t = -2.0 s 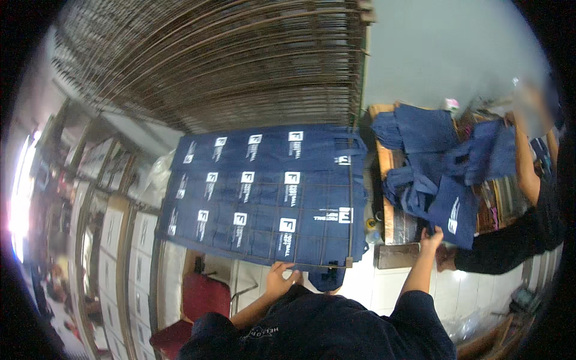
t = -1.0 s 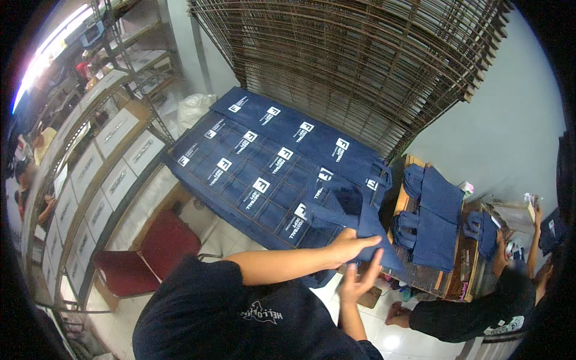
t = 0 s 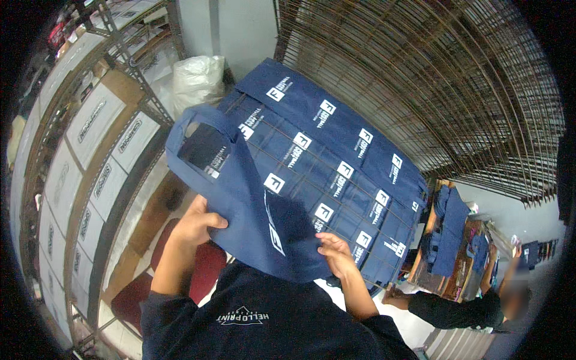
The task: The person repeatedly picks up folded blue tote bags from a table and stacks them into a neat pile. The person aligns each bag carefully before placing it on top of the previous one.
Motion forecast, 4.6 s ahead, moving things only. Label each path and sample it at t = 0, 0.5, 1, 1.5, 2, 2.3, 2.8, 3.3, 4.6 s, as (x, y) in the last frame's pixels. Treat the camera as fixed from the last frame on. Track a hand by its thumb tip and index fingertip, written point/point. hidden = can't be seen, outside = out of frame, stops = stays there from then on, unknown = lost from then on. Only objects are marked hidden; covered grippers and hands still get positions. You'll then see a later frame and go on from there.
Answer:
blue printed tote bag: (261, 220) (246, 116) (246, 124) (248, 124) (245, 123) (242, 122) (240, 121) (250, 125) (253, 122)
left hand: (222, 226)/(232, 185) (189, 110)/(187, 95) (203, 130)/(194, 117) (203, 130)/(199, 121) (200, 131)/(197, 122) (195, 130)/(191, 122) (192, 130)/(188, 121) (203, 132)/(199, 123) (192, 132)/(181, 126)
right hand: (318, 250)/(317, 233) (281, 172)/(290, 153) (269, 162)/(277, 148) (271, 161)/(280, 148) (269, 159)/(276, 146) (265, 156)/(271, 142) (264, 154)/(270, 139) (274, 162)/(282, 149) (313, 176)/(323, 166)

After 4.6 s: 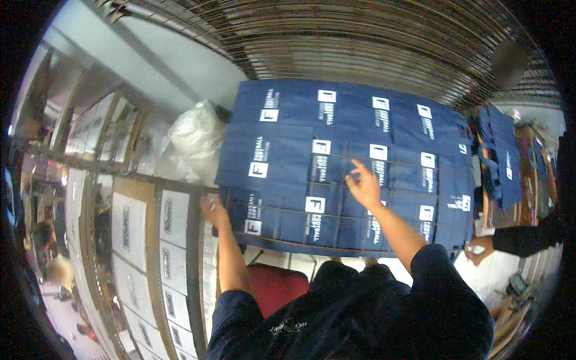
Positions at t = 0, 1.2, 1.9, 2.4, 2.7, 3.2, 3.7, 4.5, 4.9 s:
blue printed tote bag: (506, 164) (522, 174) (530, 217) (452, 233) (321, 224) (238, 230) (251, 222) (254, 219) (254, 216)
left hand: (216, 195)/(203, 195) (303, 297)/(291, 295) (523, 192)/(521, 178) (434, 204)/(427, 178) (262, 196)/(249, 179) (220, 243)/(210, 239) (233, 237)/(221, 230) (233, 236)/(221, 229) (223, 242)/(215, 241)
right hand: (348, 179)/(353, 162) (499, 177)/(500, 173) (545, 183)/(547, 173) (487, 230)/(462, 221) (404, 216)/(404, 178) (296, 233)/(304, 206) (299, 231)/(306, 208) (300, 228)/(307, 210) (313, 225)/(321, 205)

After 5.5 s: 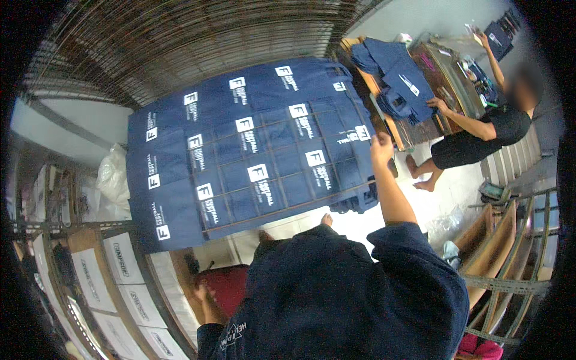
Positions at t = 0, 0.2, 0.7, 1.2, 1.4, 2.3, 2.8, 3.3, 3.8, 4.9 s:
blue printed tote bag: (407, 85) (407, 85) (406, 90) (430, 81) (443, 90) (360, 138) (223, 152) (199, 156) stops
left hand: (203, 282)/(200, 282) (247, 279)/(242, 276) (253, 296)/(241, 291) (317, 202)/(304, 193) (356, 164)/(360, 166) (285, 176)/(268, 154) (187, 192)/(176, 176) (171, 189)/(164, 184) (171, 191)/(165, 187) (171, 193)/(165, 193)
right hand: (374, 137)/(380, 134) (397, 124)/(403, 120) (385, 106)/(387, 100) (446, 57)/(443, 50) (491, 78)/(484, 71) (477, 72)/(467, 64) (320, 96)/(310, 91) (273, 126)/(268, 119) (274, 128)/(271, 121) (277, 130)/(276, 122)

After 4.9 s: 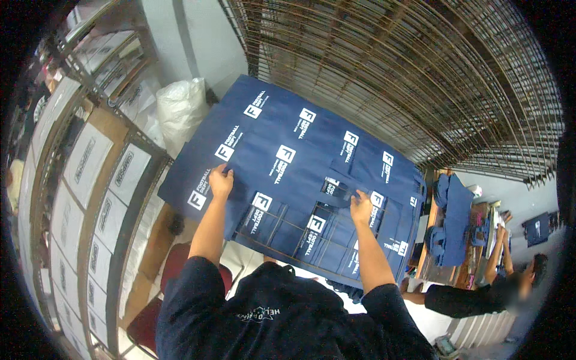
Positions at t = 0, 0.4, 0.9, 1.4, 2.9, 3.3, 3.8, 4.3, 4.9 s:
blue printed tote bag: hidden hidden hidden (497, 249) (458, 239) (476, 249) (407, 277) (384, 237) (334, 191)
left hand: (232, 170)/(226, 164) (264, 210)/(260, 199) (304, 262)/(305, 255) (264, 284)/(263, 277) (281, 307)/(275, 303) (392, 259)/(391, 267) (353, 235)/(390, 242) (313, 219)/(322, 203) (290, 190)/(286, 180)
right hand: (354, 198)/(358, 192) (371, 234)/(376, 229) (397, 282)/(402, 281) (409, 281)/(411, 282) (453, 210)/(453, 206) (501, 262)/(501, 255) (502, 299)/(500, 297) (490, 252)/(483, 248) (408, 204)/(405, 199)

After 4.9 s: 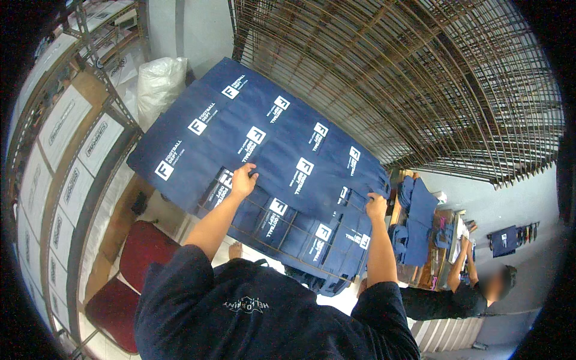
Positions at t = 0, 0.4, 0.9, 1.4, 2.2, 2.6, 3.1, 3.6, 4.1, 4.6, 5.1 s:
blue printed tote bag: hidden hidden hidden hidden (421, 235) (421, 235) (421, 235) (432, 230) (445, 269) (399, 267) (348, 203)
left hand: (256, 174)/(254, 164) (253, 175)/(250, 167) (250, 175)/(247, 168) (245, 174)/(242, 166) (226, 218)/(221, 207) (178, 296)/(173, 290) (203, 319)/(198, 313) (296, 283)/(293, 274) (360, 236)/(368, 255) (340, 238)/(344, 227) (302, 207)/(299, 197)
right hand: (372, 200)/(370, 195) (369, 198)/(367, 192) (364, 200)/(363, 194) (359, 204)/(357, 199) (380, 229)/(382, 227) (387, 217)/(390, 213) (384, 213)/(394, 201) (438, 214)/(440, 206) (493, 273)/(489, 268) (483, 277)/(477, 278) (415, 222)/(413, 217)

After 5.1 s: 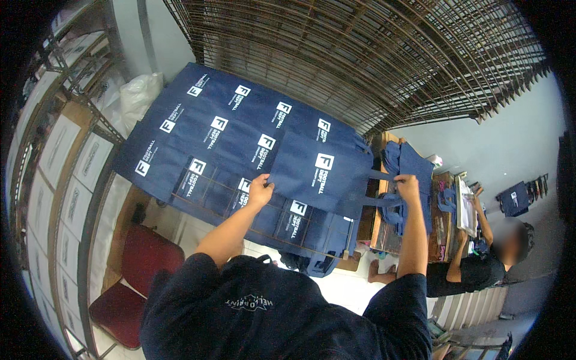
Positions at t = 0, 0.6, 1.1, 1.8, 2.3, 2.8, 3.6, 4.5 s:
blue printed tote bag: hidden hidden hidden hidden (461, 206) (461, 206) (414, 193) (360, 218)
left hand: (272, 184)/(269, 176) (266, 184)/(261, 173) (264, 185)/(259, 174) (259, 184)/(252, 171) (251, 240)/(251, 231) (190, 285)/(184, 281) (215, 284)/(207, 278) (266, 184)/(306, 199)
right hand: (399, 183)/(396, 179) (379, 184)/(378, 180) (376, 187)/(375, 181) (371, 191)/(378, 185) (398, 233)/(399, 235) (395, 216)/(402, 213) (413, 175)/(415, 170) (479, 242)/(476, 233)

